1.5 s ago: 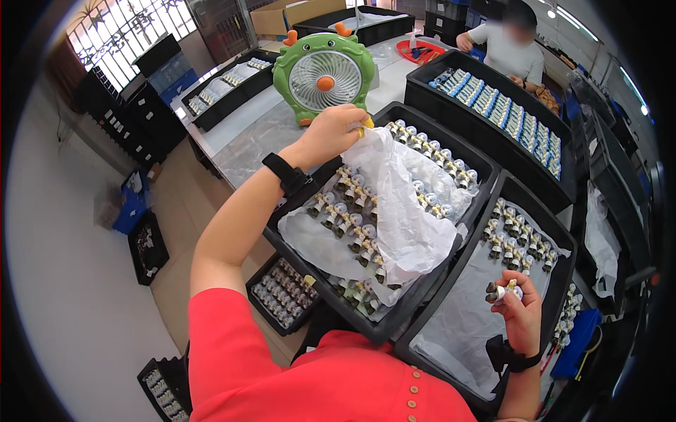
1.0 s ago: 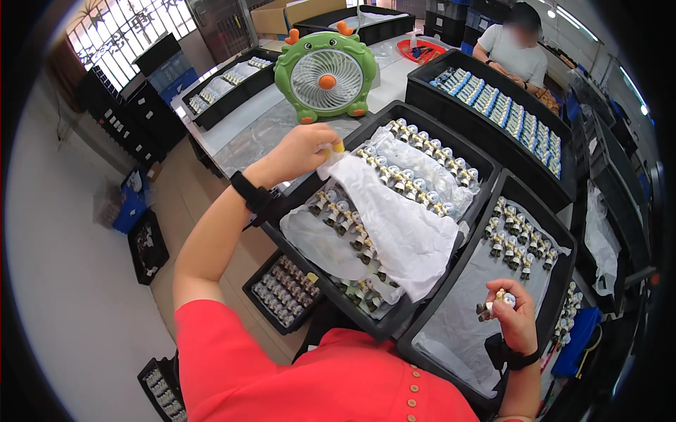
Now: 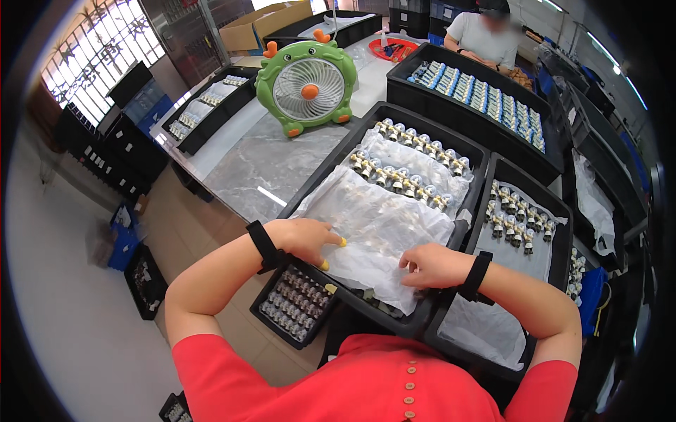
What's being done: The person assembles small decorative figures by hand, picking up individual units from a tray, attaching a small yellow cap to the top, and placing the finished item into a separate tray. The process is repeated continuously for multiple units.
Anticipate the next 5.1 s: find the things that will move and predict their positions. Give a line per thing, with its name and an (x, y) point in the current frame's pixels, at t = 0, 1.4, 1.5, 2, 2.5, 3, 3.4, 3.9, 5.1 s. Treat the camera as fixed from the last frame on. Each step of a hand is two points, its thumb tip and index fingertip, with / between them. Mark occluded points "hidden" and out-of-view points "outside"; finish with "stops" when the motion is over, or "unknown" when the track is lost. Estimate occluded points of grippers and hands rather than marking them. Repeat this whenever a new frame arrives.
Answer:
white tissue paper sheet: (370, 234) (379, 243) (380, 242) (384, 241) (384, 239) (384, 241) (390, 244) (444, 235) (444, 235)
small white figurine with pale blue hair: (529, 241) (529, 241) (529, 241) (529, 241) (529, 241) (529, 241) (529, 241) (523, 238) (505, 259)
left hand: (322, 269)/(340, 243) (324, 208)/(319, 195) (325, 209)/(319, 196) (322, 207)/(319, 202) (322, 215)/(317, 207) (323, 203)/(320, 195) (322, 200)/(321, 198) (400, 234)/(397, 213) (503, 255)/(504, 245)
right hand: (406, 276)/(402, 261) (401, 313)/(395, 293) (401, 314)/(395, 293) (400, 314)/(393, 293) (399, 315)/(399, 300) (399, 316)/(398, 301) (398, 315)/(403, 303) (518, 250)/(519, 232) (501, 270)/(508, 242)

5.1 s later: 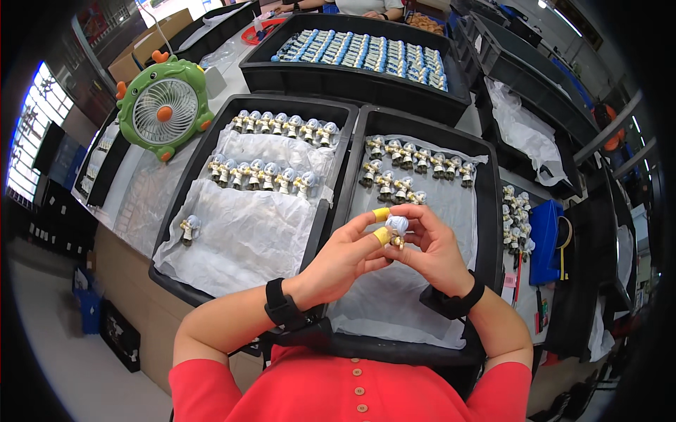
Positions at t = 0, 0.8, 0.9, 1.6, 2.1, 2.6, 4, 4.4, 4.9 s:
small white figurine with pale blue hair: (396, 231) (397, 230) (394, 230) (387, 234) (382, 232) (383, 235) (388, 238) (391, 238) (397, 238)
right hand: (391, 248)/(392, 212) (390, 248)/(393, 207) (389, 248)/(393, 207) (388, 251)/(392, 207) (392, 251)/(398, 207) (391, 254)/(396, 214) (403, 236)/(398, 215) (409, 233)/(400, 212) (413, 229)/(407, 207)

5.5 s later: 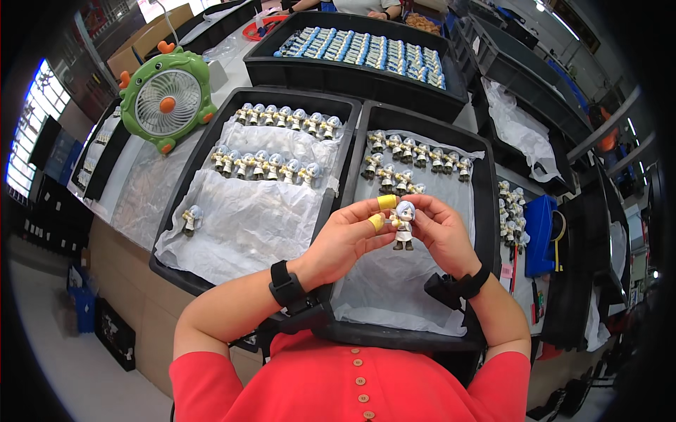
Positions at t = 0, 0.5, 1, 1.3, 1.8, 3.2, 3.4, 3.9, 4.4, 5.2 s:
small white figurine with pale blue hair: (404, 225) (401, 237) (400, 233) (398, 237) (359, 217) hidden (205, 220) stops
small white figurine with pale blue hair: (417, 189) (417, 189) (417, 189) (417, 189) (417, 189) (417, 189) (417, 189) (419, 191) (391, 216) (388, 221)
left hand: (382, 218)/(393, 200) (393, 240)/(402, 216) (392, 234)/(401, 214) (401, 239)/(400, 214) (364, 226)/(365, 197) (213, 220)/(212, 201) (297, 244)/(302, 222) (381, 232)/(389, 217) (379, 232)/(379, 188) (372, 232)/(378, 193)
right hand: (416, 212)/(404, 198) (396, 231)/(385, 213) (396, 229)/(386, 219) (397, 232)/(391, 219) (402, 231)/(397, 213) (411, 212)/(407, 199) (414, 208)/(417, 189) (413, 209)/(424, 169) (388, 246)/(394, 182) (384, 253)/(388, 195)

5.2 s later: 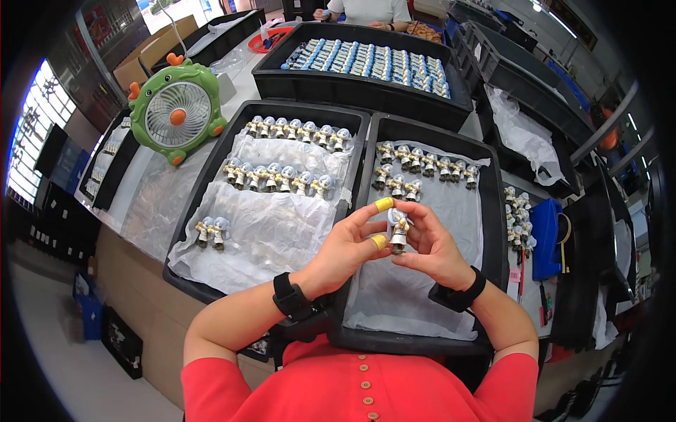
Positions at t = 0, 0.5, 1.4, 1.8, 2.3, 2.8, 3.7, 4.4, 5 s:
left hand: (384, 241)/(388, 203) (388, 244)/(393, 202) (389, 240)/(392, 204) (385, 231)/(386, 207) (393, 239)/(401, 221) (381, 238)/(407, 213) (381, 236)/(409, 215) (379, 228)/(403, 209) (377, 227)/(396, 204)
right hand: (397, 261)/(399, 205) (394, 258)/(404, 203) (392, 258)/(403, 206) (392, 259)/(404, 205) (393, 258)/(407, 208) (391, 268)/(413, 200) (391, 268)/(411, 199) (395, 261)/(409, 213) (397, 256)/(407, 234)

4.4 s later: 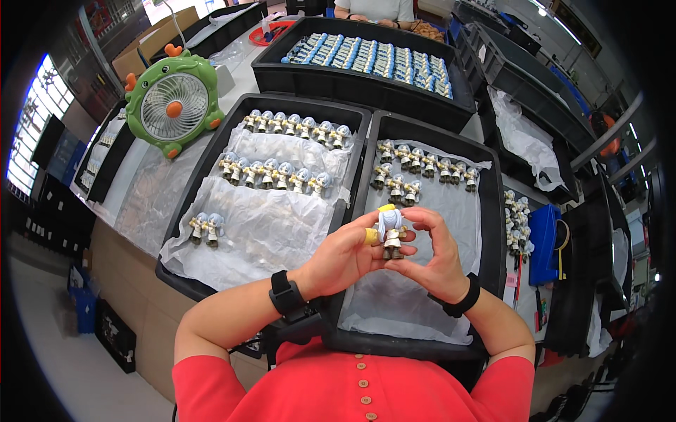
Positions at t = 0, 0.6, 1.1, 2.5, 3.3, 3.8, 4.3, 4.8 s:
white tissue paper sheet: (249, 234) (249, 234) (249, 234) (249, 234) (249, 234) (249, 234) (251, 252) (261, 248)
small white figurine with pale blue hair: (391, 232) (389, 230) (344, 192) hidden (227, 233) stops
left hand: (378, 230)/(402, 211) (376, 229)/(396, 205) (346, 212)/(348, 174) (232, 232)/(230, 213) (202, 256)/(207, 247) (205, 259)/(212, 248) (178, 268)/(186, 250) (179, 237)/(182, 235)
right hand: (393, 264)/(409, 216) (395, 259)/(407, 237) (410, 250)/(417, 215) (416, 241)/(414, 228) (414, 238)/(412, 233) (415, 237)/(413, 232) (414, 236)/(410, 230) (354, 277)/(347, 270)

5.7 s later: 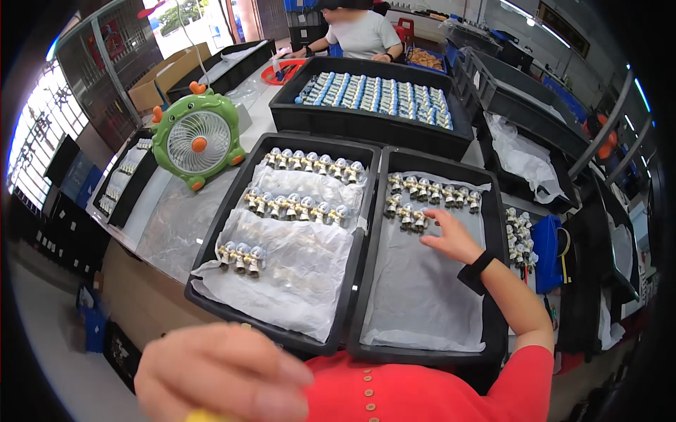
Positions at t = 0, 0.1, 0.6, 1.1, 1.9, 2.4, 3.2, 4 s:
small white figurine with pale blue hair: (419, 220) (419, 220) (421, 226) (407, 239) (413, 233) (402, 251) (396, 251) (399, 245)
left hand: (261, 420)/(255, 407) outside unknown
right hand: (421, 243)/(424, 217) (422, 237)/(429, 204) (418, 239)/(421, 212) (407, 256)/(408, 220) (410, 261)/(416, 208) (399, 278)/(406, 225) (398, 279)/(400, 228) (400, 271)/(402, 223)

